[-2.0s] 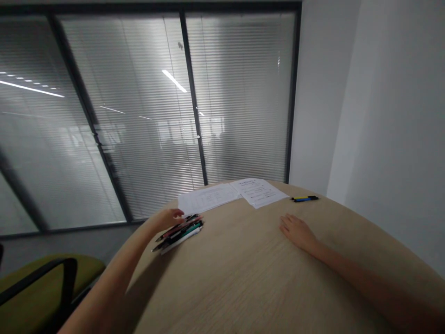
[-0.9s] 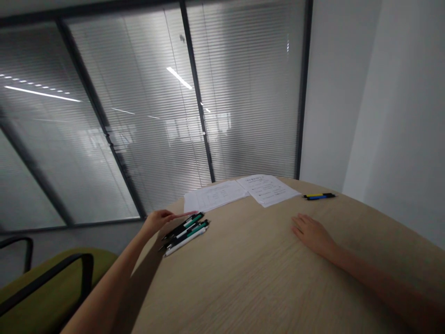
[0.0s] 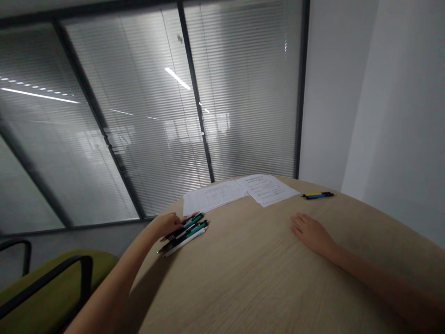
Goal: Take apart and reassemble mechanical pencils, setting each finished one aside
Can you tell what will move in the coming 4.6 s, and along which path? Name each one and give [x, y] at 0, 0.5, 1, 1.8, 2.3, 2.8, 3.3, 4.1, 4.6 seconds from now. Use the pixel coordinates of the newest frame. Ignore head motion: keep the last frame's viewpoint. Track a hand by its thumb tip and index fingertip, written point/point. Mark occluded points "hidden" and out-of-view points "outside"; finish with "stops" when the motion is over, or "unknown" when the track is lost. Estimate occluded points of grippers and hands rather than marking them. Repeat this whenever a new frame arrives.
black mechanical pencil: hidden [177, 230] [177, 230] [182, 217] [227, 209] [246, 237] [254, 231] [258, 236] [256, 232]
silver cone tip: hidden hidden hidden hidden [242, 231] [274, 240] [282, 227] hidden hidden
left hand: [182, 227]/[179, 230] [181, 228]/[180, 228] [181, 227]/[181, 227] [188, 217]/[184, 220] [230, 213]/[225, 208] [253, 239]/[242, 235] [242, 235]/[238, 231] [246, 246]/[245, 244] [246, 233]/[242, 245]
right hand: [293, 227]/[291, 220] [292, 226]/[290, 221] [293, 227]/[291, 221] [292, 226]/[291, 220] [293, 225]/[291, 220] [274, 229]/[275, 248] [280, 223]/[283, 233] [276, 223]/[284, 237] [275, 228]/[281, 237]

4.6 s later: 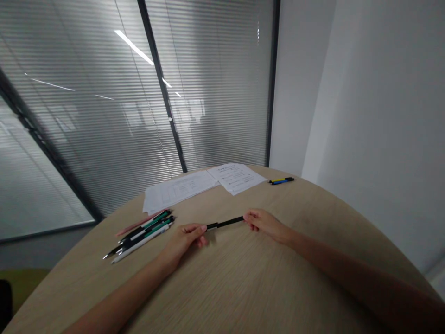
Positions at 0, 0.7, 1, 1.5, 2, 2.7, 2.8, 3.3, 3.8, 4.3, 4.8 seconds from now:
silver cone tip: hidden hidden hidden [245, 216] [245, 216] [246, 218] [245, 218] [229, 237] [229, 237] hidden hidden
left hand: [210, 227]/[207, 239] [211, 231]/[210, 229] [208, 223]/[209, 238] [204, 220]/[207, 233] stops
right hand: [241, 217]/[247, 225] [243, 213]/[248, 223] [243, 212]/[249, 225] [241, 223]/[242, 218] [244, 216]/[247, 222] [244, 215]/[249, 224] [243, 219]/[247, 221] [246, 222]/[246, 220] [231, 258]/[222, 249] [205, 275]/[207, 277] [232, 293]/[223, 292]

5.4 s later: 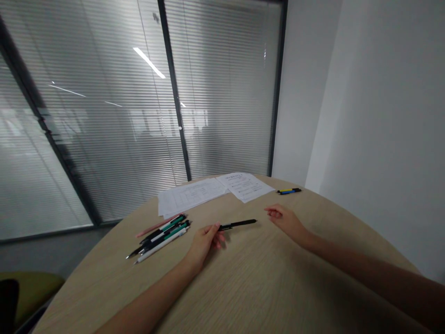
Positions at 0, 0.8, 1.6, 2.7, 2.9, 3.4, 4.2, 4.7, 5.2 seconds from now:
black mechanical pencil: [236, 225] [236, 224] [237, 225] [223, 213] [241, 228] [244, 240] stops
thin inner lead tube: hidden hidden [259, 223] [260, 205] [260, 205] [251, 218] [246, 231] [238, 224] [230, 224]
left hand: [222, 222]/[224, 234] [221, 223]/[224, 235] [222, 223]/[223, 235] [210, 219]/[212, 229] [226, 228]/[226, 241] [231, 249]/[236, 245] [229, 239]/[230, 243] [223, 232]/[222, 238] [214, 230]/[213, 235]
right hand: [271, 217]/[264, 212] [269, 216]/[260, 211] [262, 224]/[260, 225] [273, 208]/[271, 210] [272, 209]/[271, 210] [266, 217]/[265, 218] [262, 226]/[260, 228] [265, 217]/[264, 219] [265, 221]/[265, 221]

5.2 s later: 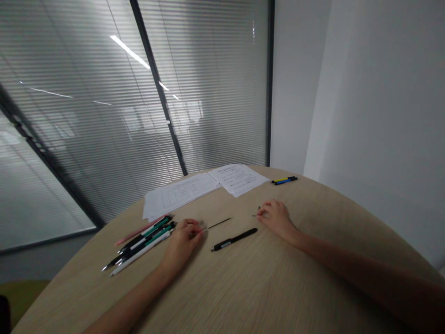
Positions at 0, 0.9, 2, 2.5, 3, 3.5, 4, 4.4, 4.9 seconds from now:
black mechanical pencil: [235, 239] [233, 240] [218, 217] [215, 214] [217, 218] [214, 224] [211, 226] [205, 224] [207, 222]
small white plastic insert: hidden hidden hidden hidden hidden hidden hidden [222, 243] [227, 257]
left hand: [201, 232]/[201, 237] [220, 253]/[218, 248] [205, 230]/[203, 235] [203, 229]/[201, 233] [203, 227]/[199, 228] [200, 224]/[197, 222] [200, 219]/[198, 216] [194, 214]/[193, 208] [191, 206]/[189, 206]
right hand: [257, 215]/[258, 216] [248, 234]/[245, 234] [265, 202]/[263, 199] [266, 205]/[265, 206] [266, 208]/[262, 200] [265, 208]/[261, 201] [267, 208]/[261, 201] [267, 209]/[261, 198] [267, 205]/[259, 198]

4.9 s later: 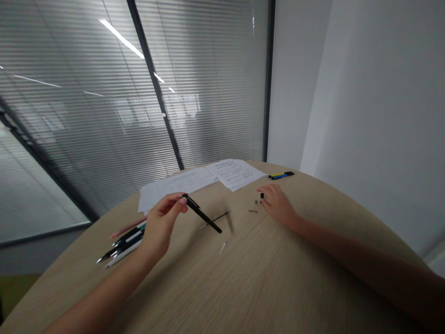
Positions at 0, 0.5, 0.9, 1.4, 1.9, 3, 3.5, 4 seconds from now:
black mechanical pencil: [203, 214] [210, 217] [220, 222] [218, 221] [225, 222] [205, 214] [199, 205] [204, 203]
small white plastic insert: [223, 248] [223, 248] [243, 233] [243, 227] hidden hidden hidden hidden
left hand: [186, 199]/[185, 199] [193, 202]/[192, 206] [200, 214]/[200, 217] [198, 216]/[198, 218] [210, 225]/[207, 223] [210, 229]/[212, 227] [206, 222]/[207, 218] [204, 222]/[209, 219]
right hand: [263, 198]/[255, 192] [225, 252]/[222, 247] [244, 235]/[242, 237] [249, 230]/[245, 230] [250, 222]/[244, 220] [257, 216]/[253, 202] [246, 232]/[236, 231] [218, 221]/[217, 226]

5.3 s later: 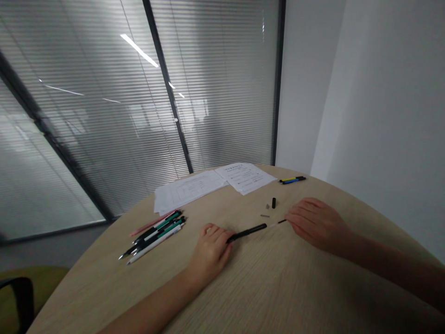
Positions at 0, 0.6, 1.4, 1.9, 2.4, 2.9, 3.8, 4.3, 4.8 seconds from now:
black mechanical pencil: [245, 233] [246, 234] [247, 234] [243, 233] [228, 213] [234, 227] [233, 228] [236, 228] [239, 230]
thin inner lead tube: [286, 220] [285, 220] [283, 221] [260, 225] hidden hidden hidden hidden hidden
small metal spring: [265, 216] [265, 216] [265, 216] [264, 216] [263, 216] [264, 215] [256, 221] [258, 222] hidden
left hand: [229, 242]/[236, 237] [230, 242]/[236, 238] [231, 243]/[236, 238] [230, 244]/[235, 239] [223, 229]/[226, 227] [218, 234]/[223, 231] [218, 230]/[222, 230] [222, 234]/[224, 232] [223, 236]/[228, 233]
right hand: [293, 222]/[286, 224] [294, 221]/[288, 223] [292, 219]/[287, 222] [267, 222]/[261, 224] [268, 213]/[262, 211] [271, 216]/[266, 216] [264, 221]/[258, 222] [266, 223]/[257, 224] [264, 226]/[257, 227]

